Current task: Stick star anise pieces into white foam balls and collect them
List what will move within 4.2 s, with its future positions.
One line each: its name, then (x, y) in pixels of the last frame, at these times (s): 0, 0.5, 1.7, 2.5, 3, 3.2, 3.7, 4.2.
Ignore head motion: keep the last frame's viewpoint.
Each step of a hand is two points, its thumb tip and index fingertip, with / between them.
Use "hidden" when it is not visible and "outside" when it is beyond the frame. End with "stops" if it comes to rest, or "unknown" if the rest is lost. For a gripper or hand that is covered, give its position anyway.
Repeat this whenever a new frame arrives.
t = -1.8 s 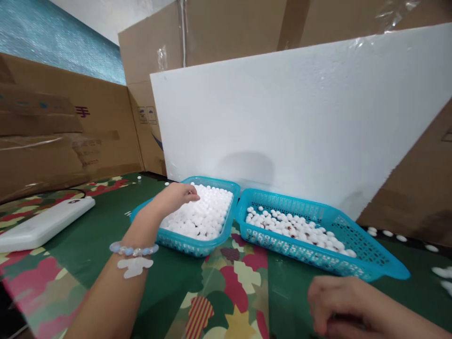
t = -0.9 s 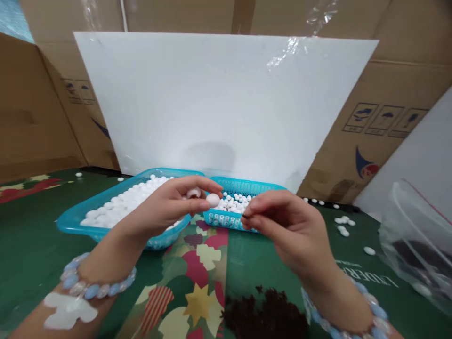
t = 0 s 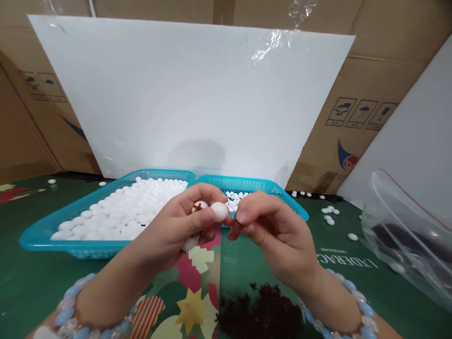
handful of white foam balls: (207, 215) (204, 219) (215, 225) (223, 226) (228, 229) (230, 230) (226, 219) hidden
brown star anise piece: (234, 218) (238, 224) (246, 225) (241, 225) (242, 227) hidden hidden hidden
left hand: (224, 207)/(225, 207) (217, 206)/(223, 203) (230, 212)/(231, 210) (232, 214)/(227, 223) (243, 216)/(231, 225) (240, 221)/(232, 230) (237, 209)/(231, 222) (247, 182)/(242, 179)
right hand: (240, 221)/(241, 231) (243, 224)/(244, 237) (247, 222)/(251, 237) (243, 223)/(246, 241) (242, 222)/(249, 245) (249, 220)/(252, 242) (242, 206)/(253, 217) (412, 198)/(396, 189)

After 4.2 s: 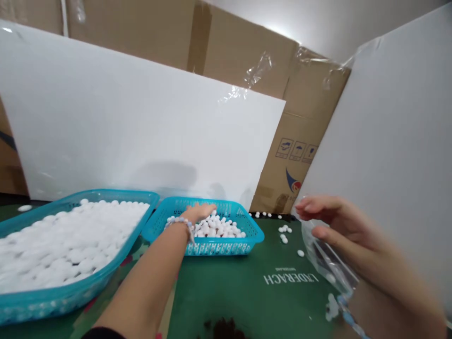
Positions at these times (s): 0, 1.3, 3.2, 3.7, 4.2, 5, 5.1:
handful of white foam balls: hidden hidden hidden hidden (68, 222) (147, 248) (150, 250)
right hand: (311, 223)/(304, 216) outside outside (219, 333)/outside (213, 315)/outside (198, 283)/(189, 290) (202, 294)/(193, 306)

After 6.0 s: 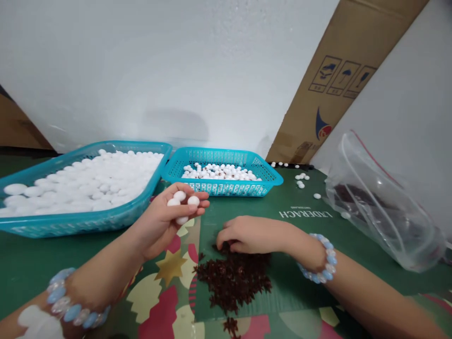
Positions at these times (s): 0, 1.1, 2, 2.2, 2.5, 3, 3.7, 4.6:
handful of white foam balls: (182, 203) (186, 207) (197, 225) (198, 227) (198, 227) (199, 231) (200, 233) (201, 243)
brown star anise piece: hidden (227, 236) (220, 232) (223, 235) (221, 235) (219, 232) (218, 232) hidden
left hand: (199, 207)/(192, 194) (210, 216)/(195, 201) (221, 240)/(209, 223) (219, 241)/(210, 223) (218, 242)/(208, 227) (218, 244)/(208, 232) (219, 238)/(205, 239) (217, 246)/(210, 251)
right hand: (231, 248)/(218, 254) (232, 236)/(231, 246) (224, 229)/(220, 239) (225, 231)/(223, 244) (223, 231)/(220, 243) (226, 224)/(220, 238) (224, 226)/(219, 240) (224, 233)/(219, 241)

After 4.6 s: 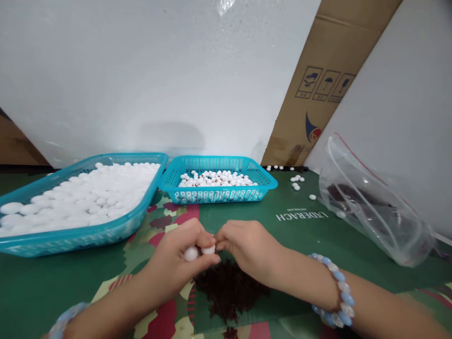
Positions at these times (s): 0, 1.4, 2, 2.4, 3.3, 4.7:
handful of white foam balls: (198, 251) (181, 166) (184, 174) (185, 176) (174, 189) (178, 205)
brown star anise piece: hidden (185, 156) (183, 166) (183, 174) hidden hidden
brown star anise piece: hidden (225, 170) (204, 186) hidden hidden hidden
left hand: (215, 253)/(208, 258) (192, 159)/(190, 152) (178, 146)/(183, 161) (182, 152)/(186, 162) (183, 201)/(176, 179) (192, 210)/(181, 201)
right hand: (222, 239)/(217, 248) (226, 178)/(228, 168) (207, 188)/(205, 177) (210, 190)/(215, 176) (216, 196)/(210, 196) unknown

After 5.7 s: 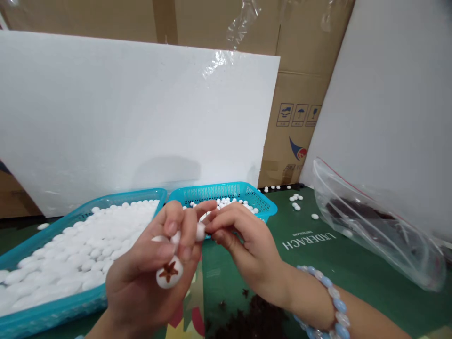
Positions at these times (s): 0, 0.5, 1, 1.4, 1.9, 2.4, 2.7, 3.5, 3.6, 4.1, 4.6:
handful of white foam balls: (175, 254) (161, 266) (162, 269) (158, 273) (162, 275) (164, 280) (166, 273) (167, 278) (166, 274) (170, 276) hidden
brown star anise piece: (168, 271) (161, 296) (171, 296) hidden (164, 302) (176, 306) (174, 295) (159, 299) (160, 291) (164, 290) hidden
brown star anise piece: (210, 234) (208, 244) (207, 251) (204, 249) (206, 253) (207, 253) (208, 256) (211, 267) (210, 263) (209, 261) hidden
left hand: (176, 248)/(168, 242) (177, 265)/(175, 251) (185, 269)/(174, 256) (186, 270)/(173, 257) (180, 271)/(170, 259) (188, 278)/(178, 266) (186, 266)/(173, 257) (170, 266)/(164, 260) (171, 265)/(163, 261) (174, 255)/(161, 259) unknown
right hand: (213, 226)/(207, 239) (211, 234)/(209, 252) (209, 245)/(209, 264) (212, 242)/(210, 259) (213, 247)/(210, 262) (213, 244)/(206, 261) (214, 251)/(205, 272) (218, 255)/(211, 278) (217, 253)/(211, 276) (218, 255)/(206, 271) (218, 297)/(197, 329)

